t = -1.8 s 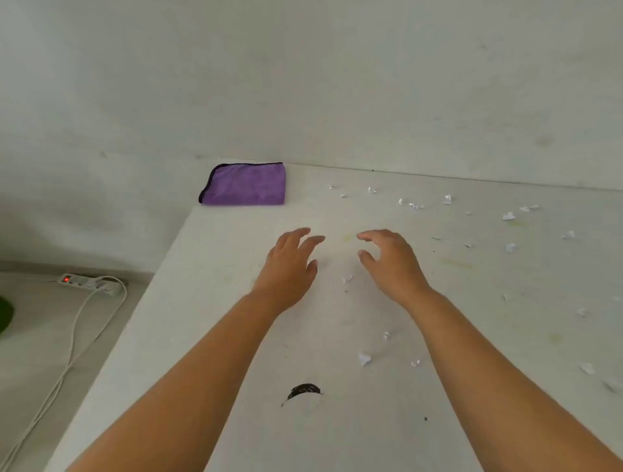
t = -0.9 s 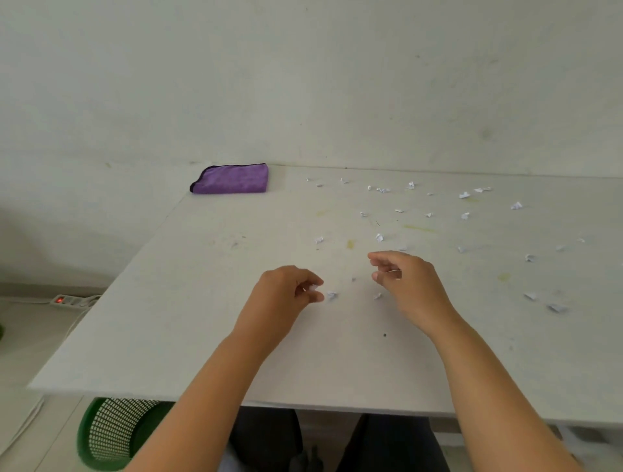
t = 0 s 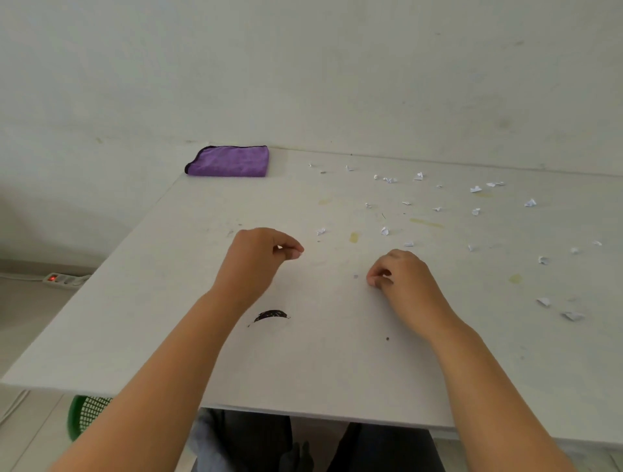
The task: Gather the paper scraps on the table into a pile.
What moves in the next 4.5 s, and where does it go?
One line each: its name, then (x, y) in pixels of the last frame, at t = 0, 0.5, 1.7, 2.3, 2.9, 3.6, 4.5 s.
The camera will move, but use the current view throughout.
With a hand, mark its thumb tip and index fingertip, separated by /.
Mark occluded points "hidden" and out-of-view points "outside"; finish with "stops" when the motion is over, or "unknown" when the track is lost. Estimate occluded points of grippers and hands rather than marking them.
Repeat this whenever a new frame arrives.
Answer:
white paper scrap: (410, 244) (410, 244) (410, 244) (410, 244) (409, 244) (409, 244) (429, 251)
left hand: (292, 248)/(302, 249) (282, 250)/(295, 252) (251, 271)/(255, 270) (235, 280)/(244, 273) (325, 265)/(328, 253) (393, 261)/(377, 229) (407, 269)/(406, 254)
right hand: (380, 277)/(369, 283) (357, 272)/(347, 275) (277, 262)/(274, 262) (254, 283)/(248, 280) (349, 246)/(343, 239) (416, 240)/(408, 242) (425, 258)/(414, 246)

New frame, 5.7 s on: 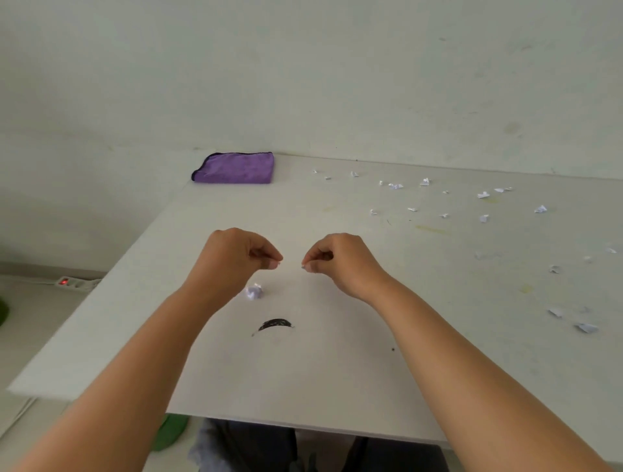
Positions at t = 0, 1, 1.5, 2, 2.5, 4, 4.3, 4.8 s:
left hand: (274, 260)/(279, 258) (256, 242)/(265, 236) (322, 188)/(324, 174) (325, 180)/(323, 167) (309, 170)/(314, 166) (371, 210)/(381, 215) (367, 207)/(380, 213) (369, 207)/(373, 204)
right hand: (307, 263)/(302, 265) (301, 244)/(291, 241) (352, 181)/(348, 173) (362, 182)/(356, 184) (349, 175)/(340, 171) (427, 199)/(418, 196) (418, 206)/(411, 202) (407, 204)/(399, 203)

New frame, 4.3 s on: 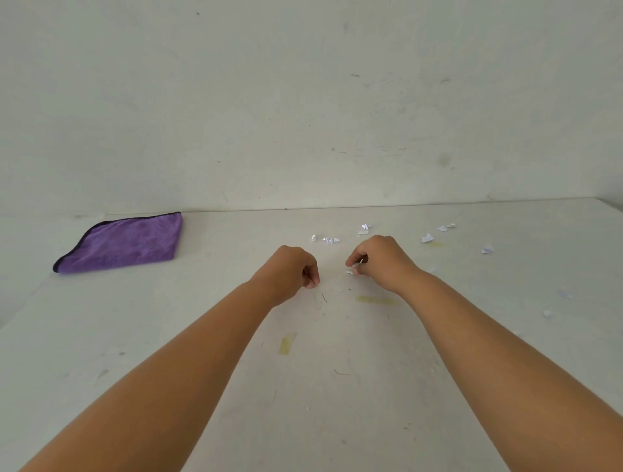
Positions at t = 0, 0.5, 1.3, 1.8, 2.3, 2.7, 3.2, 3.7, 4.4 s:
white paper scrap: (435, 332) (435, 332) (435, 332) (435, 332) (435, 332) (435, 332) (435, 332) (448, 341) hidden
white paper scrap: hidden hidden hidden (575, 435) (575, 435) (575, 435) (592, 433) hidden hidden
left hand: (296, 278)/(312, 284) (296, 283)/(300, 279) (109, 455)/(121, 440) (114, 465)/(119, 461) (428, 464)/(435, 453) (544, 445)/(542, 403) (538, 405)/(536, 395) (463, 348)/(467, 344) (423, 333)/(439, 336)
right hand: (356, 268)/(348, 262) (342, 271)/(332, 269) (161, 444)/(138, 435) (161, 456)/(141, 438) (476, 470)/(466, 458) (611, 461)/(596, 433) (572, 424)/(567, 418) (575, 398)/(556, 393) (484, 321)/(464, 310)

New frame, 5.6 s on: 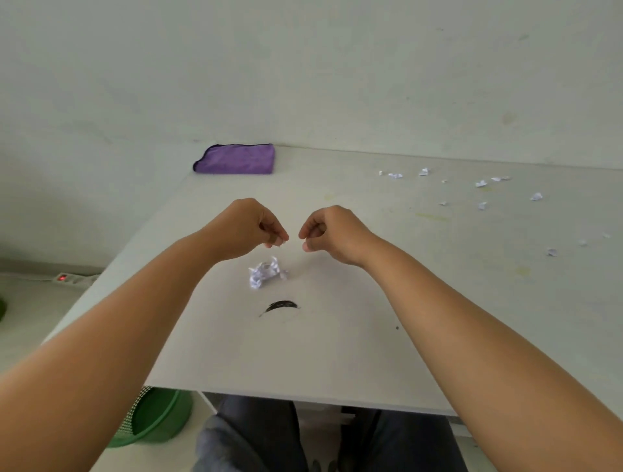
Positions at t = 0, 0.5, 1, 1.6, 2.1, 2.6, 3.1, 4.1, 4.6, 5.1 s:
white paper scrap: (395, 175) (395, 175) (395, 175) (395, 175) (395, 176) (442, 159) hidden hidden hidden hidden
white paper scrap: (481, 183) (481, 183) (481, 183) (481, 183) (481, 183) hidden hidden (477, 185) (460, 175) (369, 222)
left hand: (272, 239)/(285, 241) (262, 266)/(264, 261) (291, 231)/(294, 229) (375, 182)/(381, 172) (378, 171)/(382, 169) (386, 164)/(396, 165) (419, 172)/(425, 172) (417, 167)/(427, 169) (409, 171)/(419, 173) (339, 214)/(347, 215)
right hand: (304, 248)/(301, 239) (279, 263)/(277, 254) (311, 227)/(307, 225) (410, 184)/(405, 175) (399, 174)/(396, 176) (446, 163)/(442, 164) (452, 177)/(442, 179) (484, 182)/(477, 182) (466, 175)/(460, 172) (377, 221)/(369, 216)

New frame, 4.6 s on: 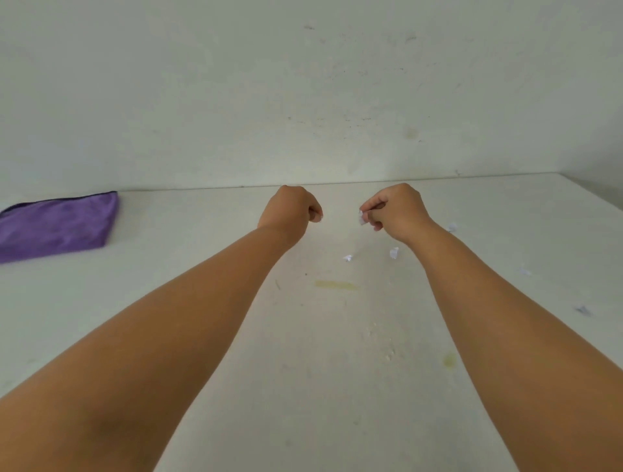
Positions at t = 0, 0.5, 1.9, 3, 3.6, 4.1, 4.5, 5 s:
white paper scrap: (363, 217) (220, 353) hidden hidden hidden hidden hidden hidden
left hand: (302, 216)/(315, 217) (169, 346)/(182, 347) outside/(23, 454) (433, 440)/(427, 397) (502, 348)/(503, 330) (464, 312)/(473, 305) (462, 306)/(475, 298) (464, 299)/(466, 299)
right hand: (371, 217)/(363, 214) (235, 344)/(218, 343) outside/(46, 458) (477, 426)/(463, 395) (593, 381)/(570, 358) (527, 299)/(504, 299) (537, 289)/(531, 292) outside

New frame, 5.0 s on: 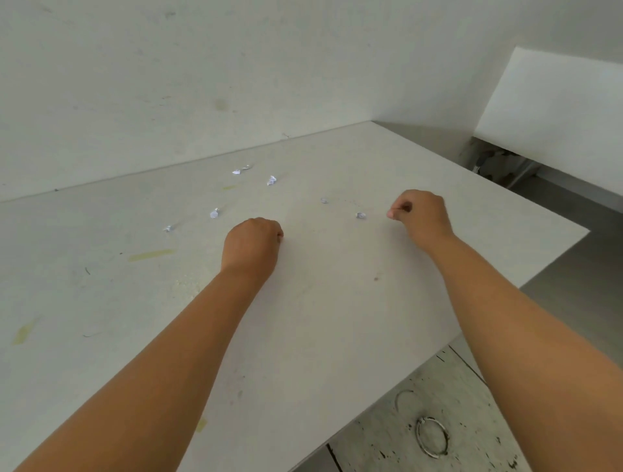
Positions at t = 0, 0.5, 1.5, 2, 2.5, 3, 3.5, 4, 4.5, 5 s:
left hand: (266, 234)/(274, 235) (313, 200)/(322, 191) (292, 206)/(297, 197) (179, 200)/(190, 198) (148, 220)/(165, 218) (147, 220)/(166, 221) (145, 224)/(162, 226) (14, 258)/(34, 261) outside outside
right hand: (391, 214)/(394, 213) (373, 223)/(357, 218) (368, 218)/(355, 213) (249, 211)/(242, 203) (230, 210)/(217, 215) (233, 209)/(225, 215) (230, 212)/(224, 216) (122, 239)/(117, 246) outside outside

